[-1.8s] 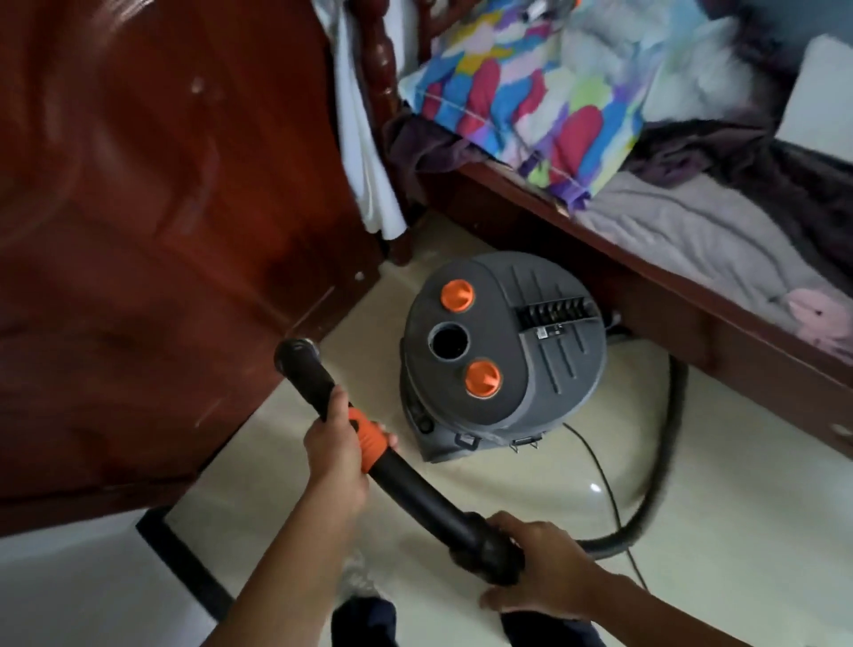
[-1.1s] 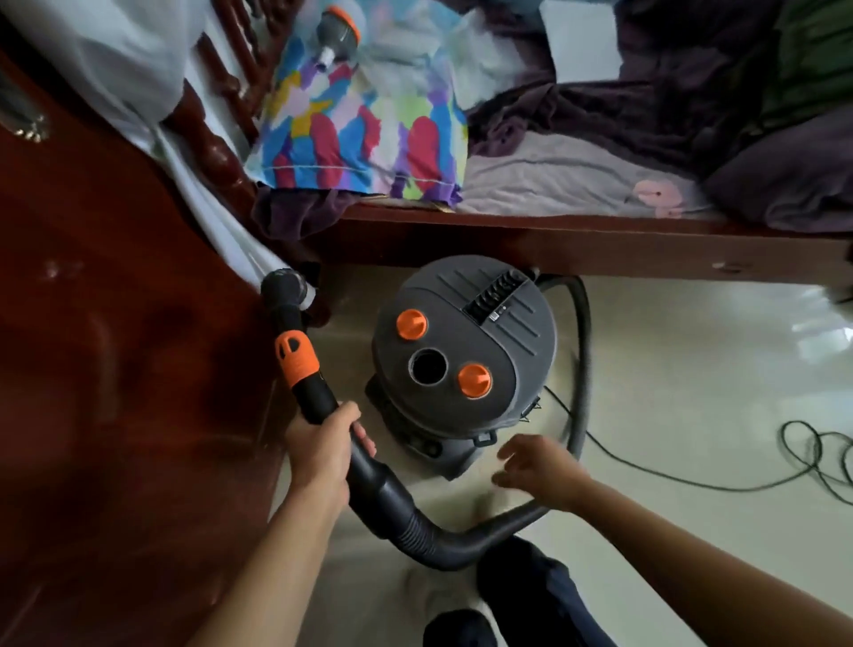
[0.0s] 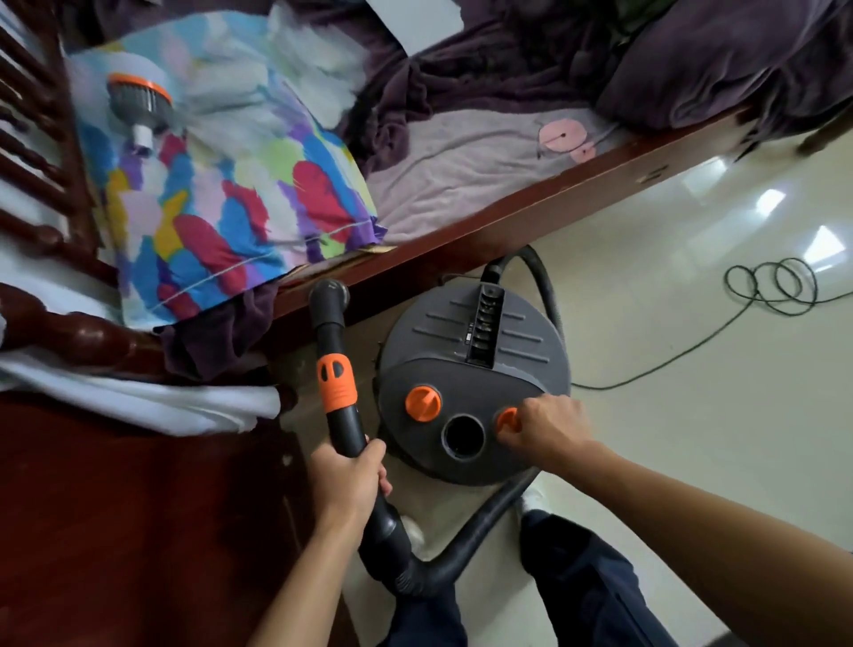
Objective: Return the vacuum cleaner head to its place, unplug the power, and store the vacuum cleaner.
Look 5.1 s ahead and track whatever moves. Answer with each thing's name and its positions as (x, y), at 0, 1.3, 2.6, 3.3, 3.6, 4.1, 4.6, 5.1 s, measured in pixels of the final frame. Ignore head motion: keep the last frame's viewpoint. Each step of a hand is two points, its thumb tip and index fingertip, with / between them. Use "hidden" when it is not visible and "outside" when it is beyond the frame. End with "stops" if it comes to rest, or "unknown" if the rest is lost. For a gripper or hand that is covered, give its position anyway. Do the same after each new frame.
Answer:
black vacuum hose with orange-banded nozzle handle: (353, 454) (361, 386) (514, 250) (563, 288) (552, 306) (556, 302) (623, 293) outside
left hand: (376, 448)/(368, 447) (409, 369)/(392, 370) (394, 299)/(411, 273) (487, 257)/(476, 252) (488, 274)/(481, 267) (490, 283)/(483, 269) (586, 304)/(580, 293) outside
right hand: (503, 420)/(530, 426) (468, 603)/(448, 552) (518, 271)/(538, 259) (575, 314)/(576, 308) (562, 330)/(558, 322) (569, 356)/(572, 339) (679, 426)/(687, 420) outside

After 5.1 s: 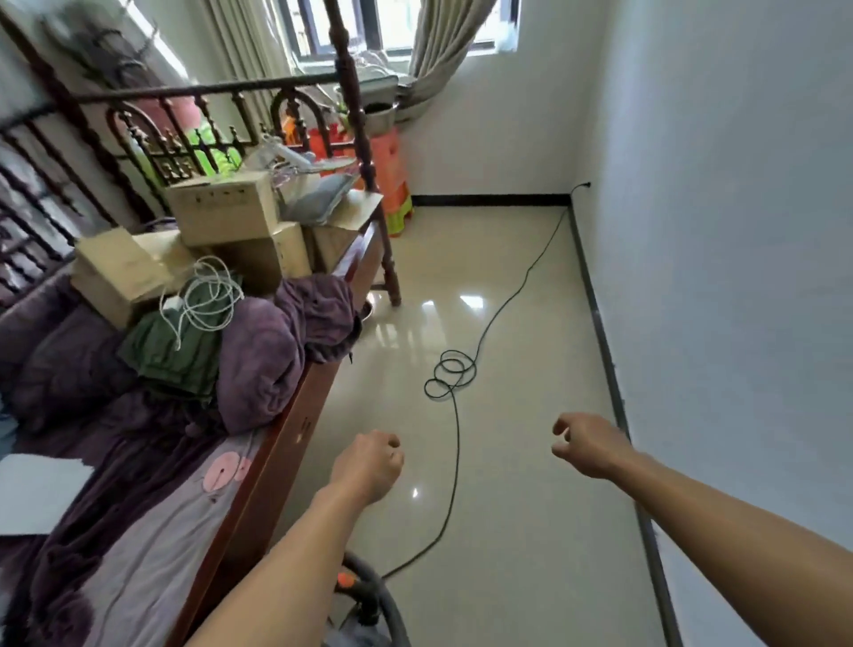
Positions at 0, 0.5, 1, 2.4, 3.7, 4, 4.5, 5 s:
black power cord with plug: (452, 374) (452, 374) (452, 374) (452, 374) (452, 374) (556, 187) (557, 193) (545, 162)
left hand: (399, 447)/(398, 444) (514, 286)/(507, 288) (502, 194)/(498, 198) (511, 84)/(510, 88) (545, 136)/(545, 140) (547, 154)/(547, 157) (551, 163)/(551, 167) (551, 142)/(551, 146)
right hand: (555, 445)/(555, 433) (626, 281)/(625, 277) (592, 199)/(597, 195) (562, 99)/(566, 101) (574, 164)/(571, 167) (583, 180)/(581, 187) (584, 189)/(580, 194) (567, 164)/(562, 164)

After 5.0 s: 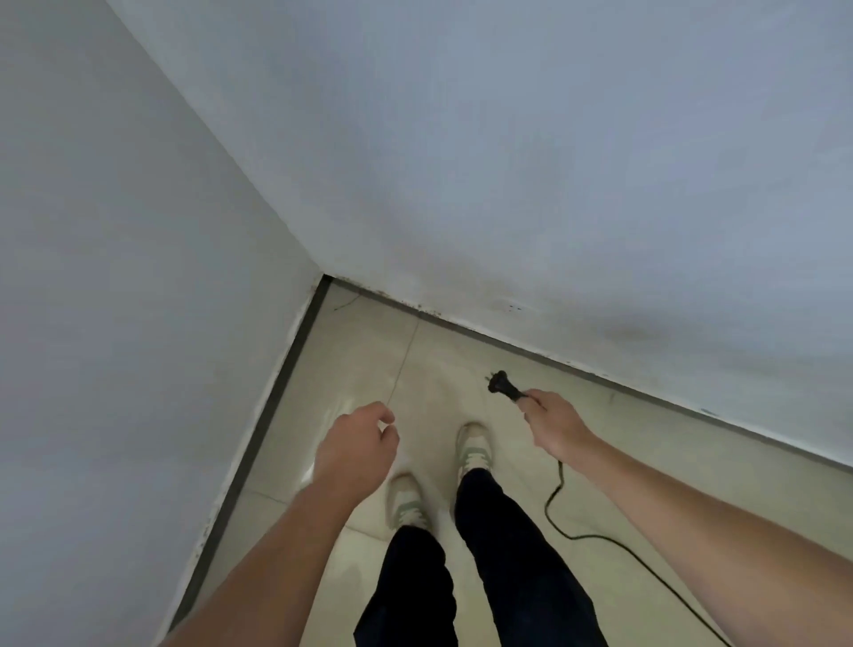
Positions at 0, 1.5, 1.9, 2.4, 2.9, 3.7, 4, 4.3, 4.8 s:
black power cord with plug: (560, 531) outside outside outside outside outside outside outside outside

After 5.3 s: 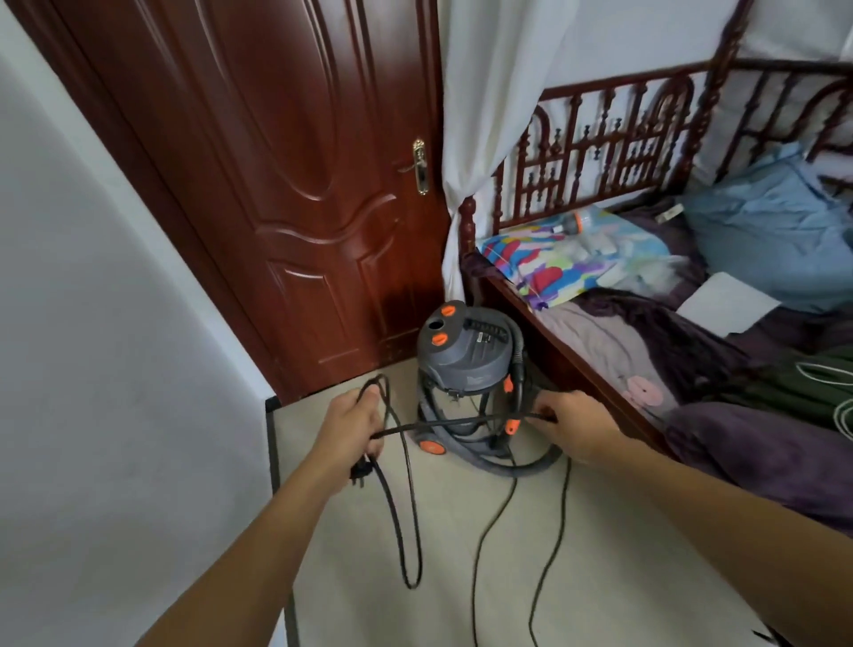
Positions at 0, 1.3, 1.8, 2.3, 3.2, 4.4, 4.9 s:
black power cord with plug: (407, 430) (398, 313) (365, 296) (339, 254) (364, 258) (411, 291) (374, 282)
left hand: (376, 387)/(374, 412) (389, 278)/(389, 291) (360, 269)/(363, 283) (299, 212)/(295, 222) (332, 209)/(323, 217) (421, 249)/(413, 259) (356, 217)/(354, 225)
right hand: (534, 418)/(536, 417) (459, 323)/(469, 322) (438, 278)/(451, 294) (468, 323)/(477, 335) (530, 367)/(536, 375) (458, 279)/(467, 273) (478, 364)/(479, 371)

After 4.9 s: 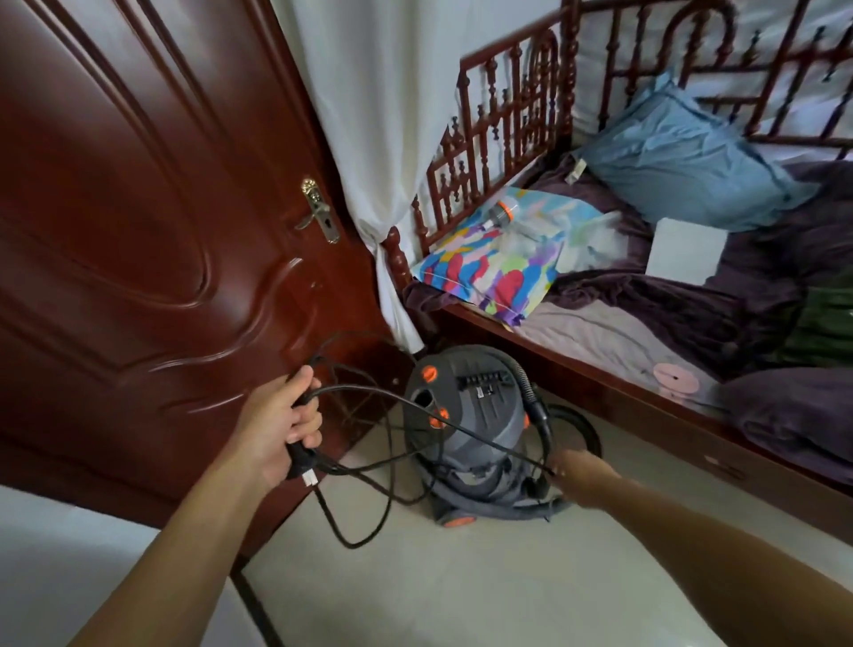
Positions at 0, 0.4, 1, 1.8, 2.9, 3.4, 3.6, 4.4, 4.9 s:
grey canister vacuum cleaner: (467, 430) (467, 430) (467, 430) (467, 430) (471, 449) (547, 522) (593, 588) outside outside
black vacuum hose with orange-banded nozzle handle: (546, 447) (546, 447) (546, 447) (546, 447) (559, 452) (643, 587) outside outside outside
black power cord with plug: (373, 440) (381, 457) (400, 346) (452, 332) (481, 397) (572, 480) (633, 557) outside outside
left hand: (314, 369)/(319, 387) (376, 412)/(364, 422) (400, 300)/(397, 315) (408, 326)/(413, 325) (465, 373)/(459, 378) (558, 440)/(549, 443) (617, 508)/(603, 505) outside outside
right hand: (552, 475)/(553, 479) (556, 487)/(556, 497) (444, 378)/(495, 341) (467, 351)/(470, 364) (482, 417)/(495, 427) (564, 511)/(572, 526) (623, 598)/(629, 614) outside outside

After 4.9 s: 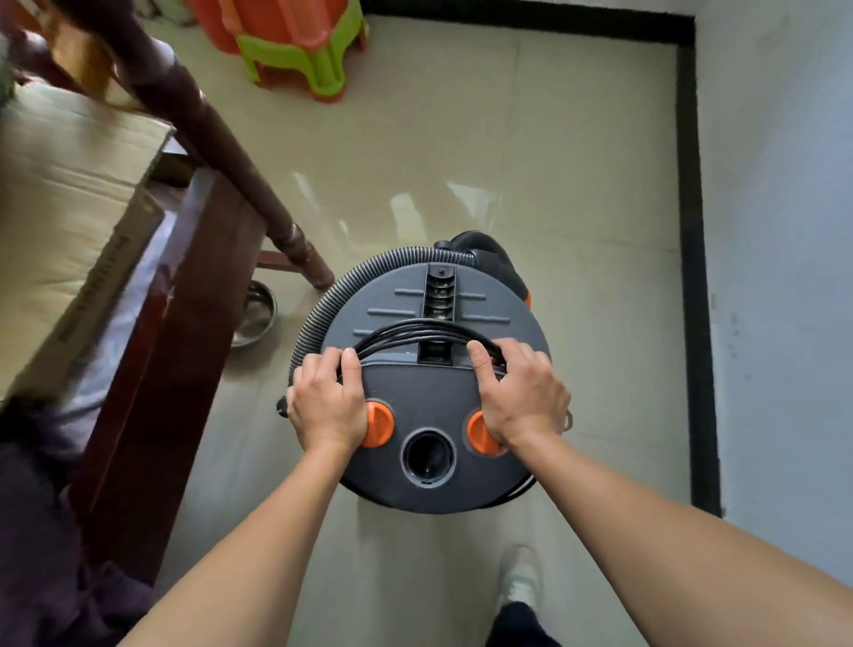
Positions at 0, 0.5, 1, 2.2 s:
grey canister vacuum cleaner: (431, 384) (437, 218) (386, 102) (205, 42)
black vacuum hose with orange-banded nozzle handle: (510, 277) (489, 156) (403, 66) (212, 29)
black power cord with plug: (420, 331) (419, 135) (352, 9) outside
left hand: (344, 354)/(346, 371) (361, 158)/(364, 186) (308, 28)/(322, 73) outside/(126, 10)
right hand: (478, 345)/(488, 348) (468, 127)/(479, 153) outside/(402, 17) outside

